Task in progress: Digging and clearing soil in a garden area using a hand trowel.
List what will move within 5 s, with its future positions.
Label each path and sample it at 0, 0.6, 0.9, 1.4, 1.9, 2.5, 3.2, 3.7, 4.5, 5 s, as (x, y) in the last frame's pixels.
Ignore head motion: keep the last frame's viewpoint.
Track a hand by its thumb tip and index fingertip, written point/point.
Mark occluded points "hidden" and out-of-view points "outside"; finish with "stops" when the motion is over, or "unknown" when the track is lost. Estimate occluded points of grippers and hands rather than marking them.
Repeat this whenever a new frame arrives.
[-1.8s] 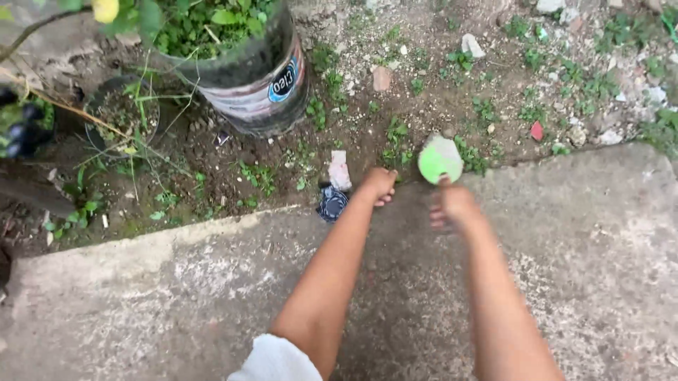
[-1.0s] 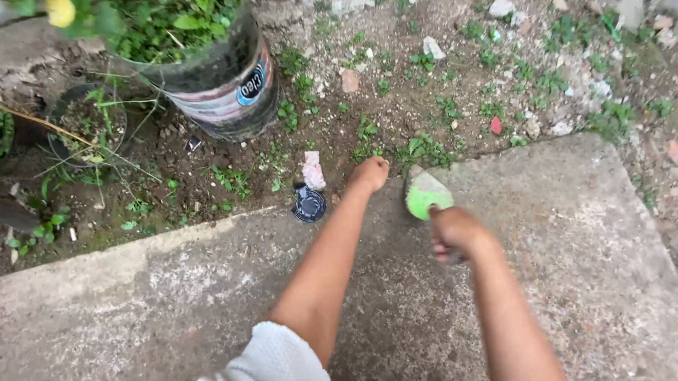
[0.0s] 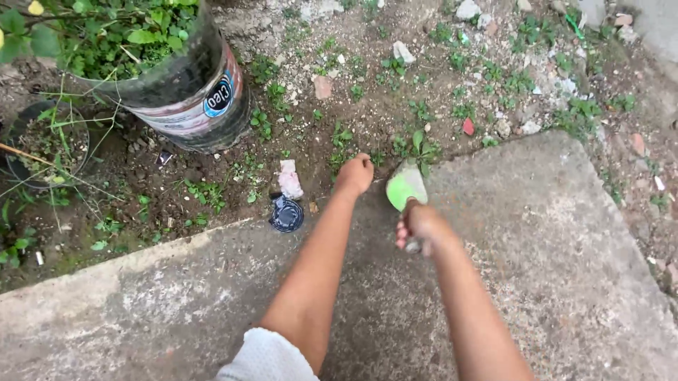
green hand trowel: (407, 190) (412, 194) (399, 206) (365, 207) (378, 205) (377, 196) (372, 203) (359, 170) (323, 92) (275, 76)
left hand: (369, 161)/(367, 157) (381, 168)/(382, 168) (368, 158)/(368, 155) (355, 163)/(364, 149) (333, 160)/(337, 143) (358, 168)/(364, 152) (341, 169)/(346, 158) (339, 161)/(348, 150) (208, 143)/(209, 103) (159, 122)/(158, 73)
right hand: (410, 197)/(402, 217) (426, 204)/(432, 231) (414, 218)/(424, 243) (368, 225)/(366, 246) (390, 208)/(390, 233) (373, 211)/(369, 243) (382, 215)/(385, 237) (352, 184)/(356, 201) (328, 109)/(340, 135) (274, 76)/(278, 90)

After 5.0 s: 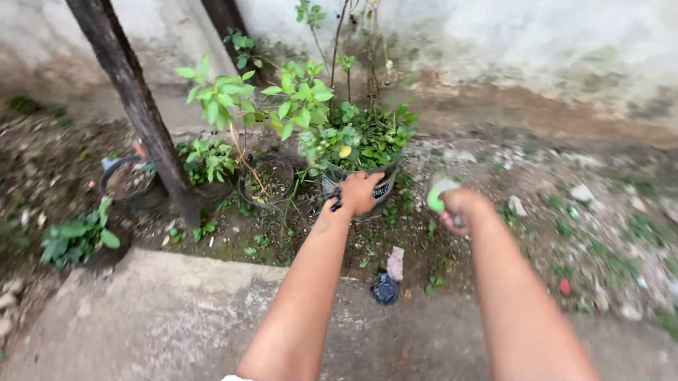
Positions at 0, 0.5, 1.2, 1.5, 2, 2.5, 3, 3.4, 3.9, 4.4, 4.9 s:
green hand trowel: (441, 196) (412, 228) (433, 203) (429, 178) (427, 198) (424, 204) (459, 194) (494, 179) (493, 187) (497, 196) (458, 184)
pinkish brick shard: (444, 206) (444, 206) (444, 206) (444, 206) (444, 206) (444, 206) (437, 208) (419, 234) stops
left hand: (369, 197)/(380, 173) (381, 226)/(381, 198) (389, 249)/(387, 228) (395, 259)/(384, 243) stops
right hand: (440, 196)/(439, 204) (413, 238)/(406, 244) (442, 208)/(451, 221) (435, 189)/(446, 193) (442, 212)/(446, 197) (435, 220)/(445, 220) (457, 213)/(468, 218) (482, 203)/(491, 207) (480, 210)/(488, 221) (490, 214)/(497, 223) (450, 215)/(455, 210)

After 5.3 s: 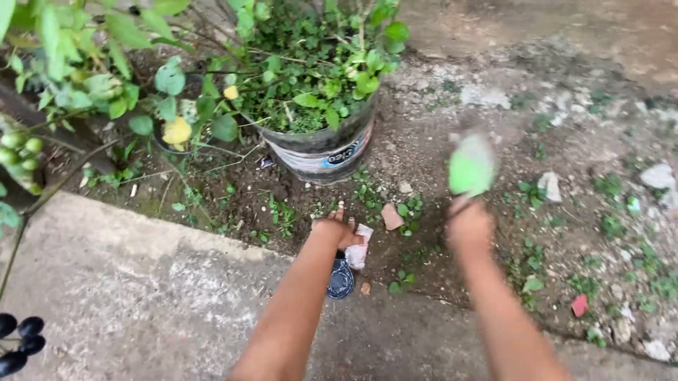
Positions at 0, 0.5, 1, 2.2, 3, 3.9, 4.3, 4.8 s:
green hand trowel: (471, 168) (468, 206) (477, 221) (557, 239) (547, 289) outside outside outside
oblong white stone: (549, 186) (549, 186) (549, 186) (523, 187) (457, 157) stops
left hand: (366, 241)/(354, 220) (374, 234)/(361, 206) (378, 247)/(367, 218) (395, 248)/(390, 214) (373, 290)/(384, 223) outside outside outside
right hand: (461, 201)/(469, 205) (466, 249)/(476, 250) (467, 256)/(482, 260) (533, 262)/(546, 274) (526, 319)/(513, 343) outside outside outside

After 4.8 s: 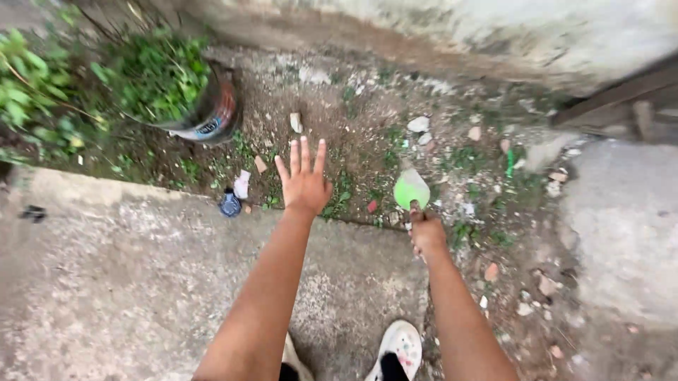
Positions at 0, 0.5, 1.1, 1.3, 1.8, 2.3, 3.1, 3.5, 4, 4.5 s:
green hand trowel: (411, 192) (388, 178) (391, 169) (409, 177) (373, 158) (392, 175) (400, 147) (358, 213) (356, 221) (354, 211)
left hand: (328, 184)/(320, 140) (328, 184)/(326, 154) (334, 211)/(332, 200) (335, 181)/(331, 174) (330, 212)/(322, 189) (327, 194)/(329, 189) (326, 213)/(321, 212) (312, 196)/(307, 191) (319, 202)/(319, 198) (311, 200)/(308, 193)
right hand: (412, 208)/(413, 218) (385, 199)/(383, 202) (382, 190)/(387, 188) (395, 206)/(402, 204) (369, 177)/(368, 178) (398, 187)/(395, 200) (412, 172)/(422, 169) (381, 213)/(392, 209) (378, 225)/(390, 233) (381, 210)/(393, 217)

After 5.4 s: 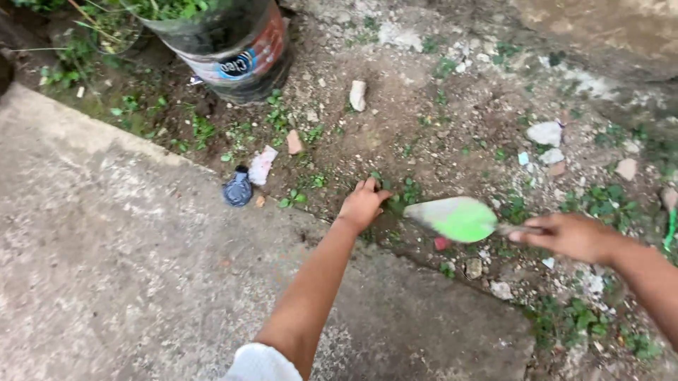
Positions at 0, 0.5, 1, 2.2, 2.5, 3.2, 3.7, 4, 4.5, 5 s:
green hand trowel: (459, 219) (361, 203) (461, 223) (436, 234) (428, 213) (478, 283) (453, 179) (576, 189) (499, 239) (468, 197)
broad-leaved weed: (382, 190) (367, 163) (357, 144) stops
left hand: (378, 213)/(389, 196) (360, 166)/(361, 152) (399, 196)/(403, 195) (407, 184)/(408, 185) (402, 161)/(406, 159) (427, 191)/(427, 190) (421, 193)/(426, 170) (420, 186)/(431, 162) (434, 197)/(449, 169) (420, 189)/(433, 155)
right hand: (510, 235)/(513, 241) (376, 224)/(384, 250) (499, 242)/(521, 273) (434, 274)/(441, 293) (440, 238)/(435, 265) (520, 314)/(531, 354) (459, 205)/(449, 237) (552, 224)/(541, 237) (468, 266)/(467, 272) (455, 243)/(459, 248)

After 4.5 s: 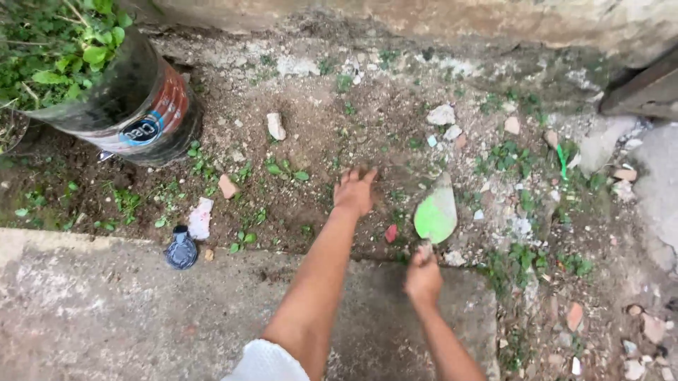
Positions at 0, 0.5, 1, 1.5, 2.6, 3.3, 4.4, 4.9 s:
green hand trowel: (435, 215) (398, 188) (406, 174) (480, 179) (429, 150) (373, 139) (421, 200) (459, 212)
large rounded white stone: (441, 114) (441, 114) (441, 114) (441, 114) (414, 105) (346, 117) (322, 136) (322, 136)
small white stone: (452, 132) (452, 132) (452, 132) (501, 151) (445, 103) hidden (404, 127) (404, 127)
left hand: (369, 197)/(373, 168) (354, 194)/(354, 160) (343, 195)/(347, 158) (360, 220)/(364, 182) (359, 189)/(351, 180) (312, 184)/(312, 145) (310, 195)/(302, 149) (322, 192)/(315, 146)
right hand: (419, 249)/(421, 254) (401, 232)/(407, 236) (413, 208)/(415, 212) (476, 197)/(468, 216) (440, 181)/(435, 187) (391, 184)/(395, 191) (411, 231)/(407, 229) (447, 237)/(443, 240)

